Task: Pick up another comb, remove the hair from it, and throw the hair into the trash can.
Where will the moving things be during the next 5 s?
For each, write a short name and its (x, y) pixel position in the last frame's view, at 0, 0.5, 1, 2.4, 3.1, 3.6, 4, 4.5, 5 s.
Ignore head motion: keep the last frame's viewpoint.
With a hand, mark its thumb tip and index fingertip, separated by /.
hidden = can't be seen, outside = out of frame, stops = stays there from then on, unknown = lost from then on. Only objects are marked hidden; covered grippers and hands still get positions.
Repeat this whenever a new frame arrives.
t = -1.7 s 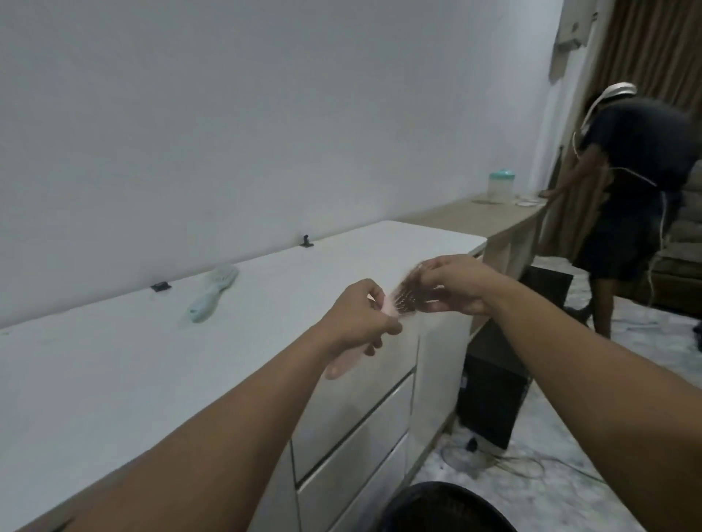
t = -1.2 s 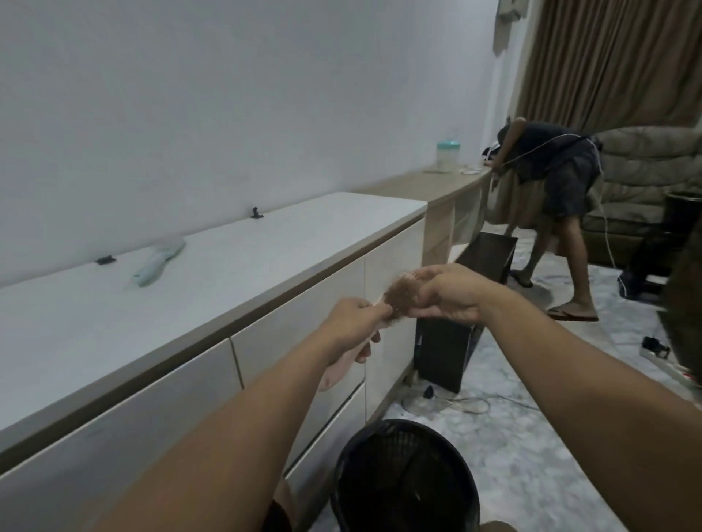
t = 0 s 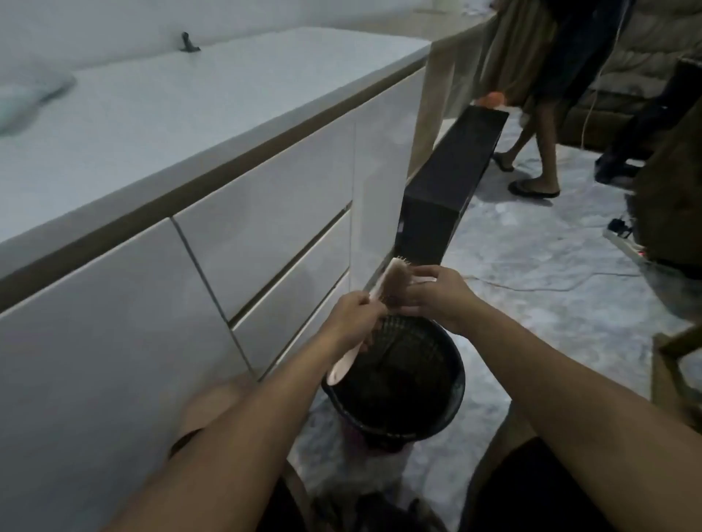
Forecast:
pink hairbrush: (366, 319) (366, 350) (364, 354) (366, 359) (365, 357) (364, 353) (368, 352) stops
clump of brown hair: (398, 284) (392, 315) (389, 321) (395, 323) (395, 323) (395, 322) (391, 323) (396, 327) (397, 326)
left hand: (381, 309)/(379, 316) (382, 336)/(378, 345) (377, 327)/(376, 346) (372, 350)/(377, 350) (374, 336)/(378, 347) (373, 336)/(375, 343) (380, 329)/(384, 341) (390, 345)/(387, 351) (405, 335)/(386, 351)
right hand: (397, 298)/(404, 278) (396, 329)/(399, 309) (397, 330)/(400, 320) (410, 314)/(409, 311) (419, 319)/(409, 311) (410, 317)/(416, 314) (395, 327)/(400, 320) stops

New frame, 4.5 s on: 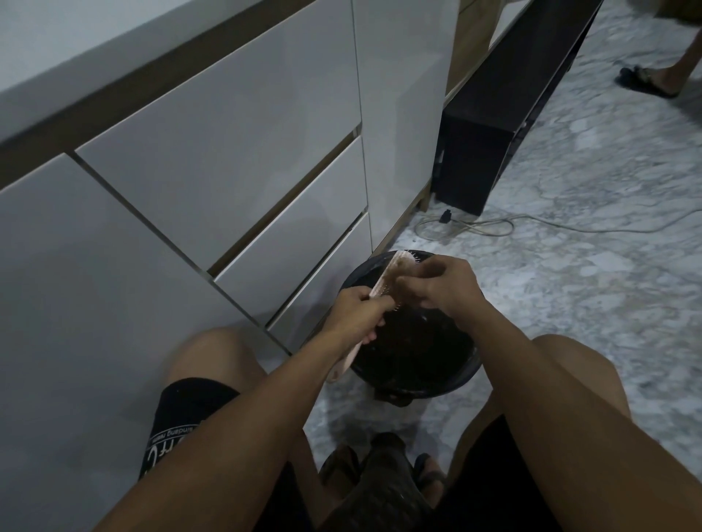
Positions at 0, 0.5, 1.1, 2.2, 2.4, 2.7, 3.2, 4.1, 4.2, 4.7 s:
pink hairbrush: (370, 313) (368, 310) (369, 306) (358, 295) (354, 293) (349, 295) (353, 297) (355, 294) (352, 294) (352, 285)
left hand: (391, 302)/(388, 309) (407, 293)/(387, 309) (391, 299)/(388, 312) (385, 276)/(373, 302) (379, 274)/(363, 299) (374, 276)/(361, 295) (379, 280)/(363, 301) (380, 276)/(365, 299) (378, 276)/(363, 298) (383, 264)/(365, 292)
right hand: (399, 281)/(412, 272) (398, 284)/(413, 273) (401, 282)/(420, 266) (397, 282)/(411, 261) (406, 281)/(413, 276) (427, 265)/(433, 268) (412, 272)/(412, 268) (424, 264)/(427, 266) (431, 261)/(433, 264) (392, 283)/(411, 262)

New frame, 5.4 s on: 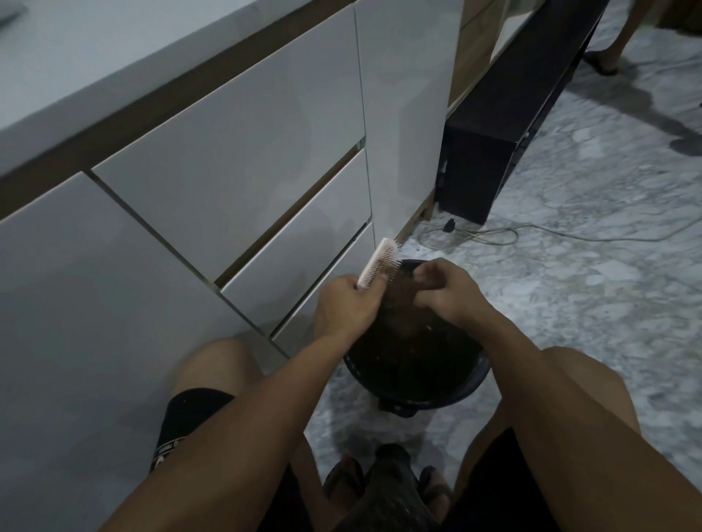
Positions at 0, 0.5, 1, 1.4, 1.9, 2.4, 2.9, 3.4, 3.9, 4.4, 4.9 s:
pink hairbrush: (358, 294) (353, 291) (361, 288) (351, 283) (367, 291) (371, 287) (374, 289) (384, 299) (393, 306) (385, 307) (367, 304)
clump of brown hair: (405, 296) (415, 297) (406, 301) (406, 300) (404, 308) (411, 307) (414, 306) (424, 311) (422, 332) (431, 339) (428, 348)
left hand: (384, 272)/(368, 297) (381, 267)/(363, 295) (391, 267)/(371, 293) (379, 262)/(360, 286) (394, 272)/(376, 296) (396, 266)/(382, 286) (391, 265)/(383, 286) (402, 279)/(395, 297) (401, 297)/(405, 303) (387, 291)/(388, 295) (370, 294)/(372, 294)
right hand: (414, 300)/(415, 278) (440, 276)/(443, 276) (404, 304)/(419, 286) (417, 302)/(424, 283) (402, 303)/(412, 291) (418, 289)/(412, 279) (424, 289)/(424, 290) (437, 296)/(435, 288) (426, 300)/(428, 293) (436, 305)/(430, 311) (428, 302)/(422, 307)

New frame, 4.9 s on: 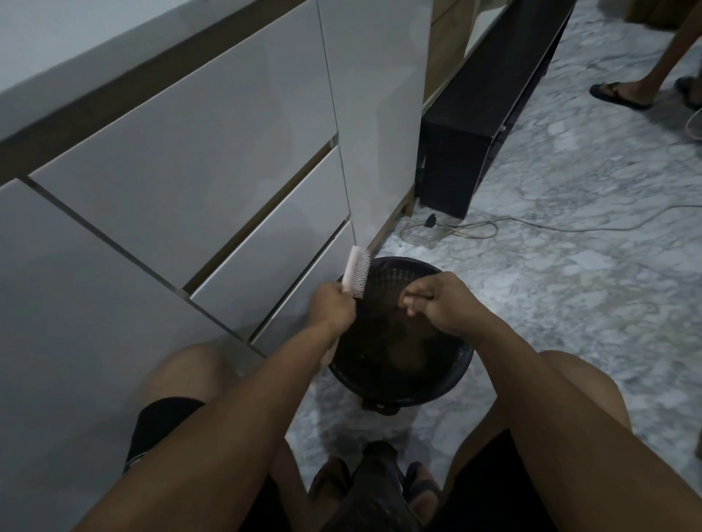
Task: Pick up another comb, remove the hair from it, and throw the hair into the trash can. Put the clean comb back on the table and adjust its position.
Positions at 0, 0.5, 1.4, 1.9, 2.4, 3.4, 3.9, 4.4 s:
pink hairbrush: (346, 304) (363, 312) (369, 306) (354, 306) (366, 304) outside outside outside
left hand: (348, 294)/(350, 294) (364, 301)/(373, 300) (374, 295)/(378, 295) (364, 295)/(359, 298) (379, 304)/(371, 295) outside outside outside
right hand: (405, 300)/(398, 306) (427, 321)/(419, 317) (406, 299)/(398, 309) (421, 313)/(416, 317) (392, 274)/(415, 247) outside outside outside

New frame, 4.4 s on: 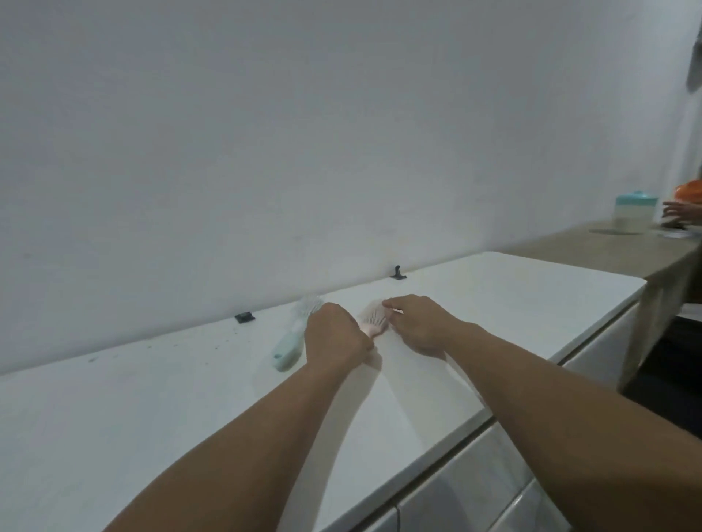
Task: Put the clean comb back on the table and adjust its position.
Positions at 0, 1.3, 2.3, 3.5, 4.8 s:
left hand: (375, 338)/(359, 338) (380, 373)/(348, 351) (386, 421)/(342, 404) (445, 388)/(439, 397) (366, 349)/(353, 348)
right hand: (395, 311)/(388, 309) (405, 337)/(413, 336) (408, 363)/(413, 312) (587, 487)/(589, 496) (407, 337)/(403, 345)

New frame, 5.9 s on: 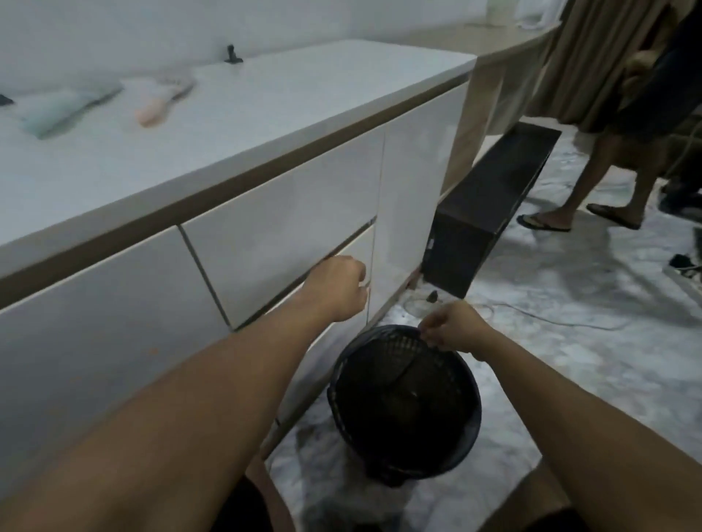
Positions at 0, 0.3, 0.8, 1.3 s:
left hand: (361, 284)/(356, 279) (364, 358)/(357, 347) (363, 403)/(353, 387) (361, 396)/(350, 381)
right hand: (428, 338)/(422, 334) (442, 355)/(432, 349) (439, 354)/(433, 359) (426, 366)/(425, 363)

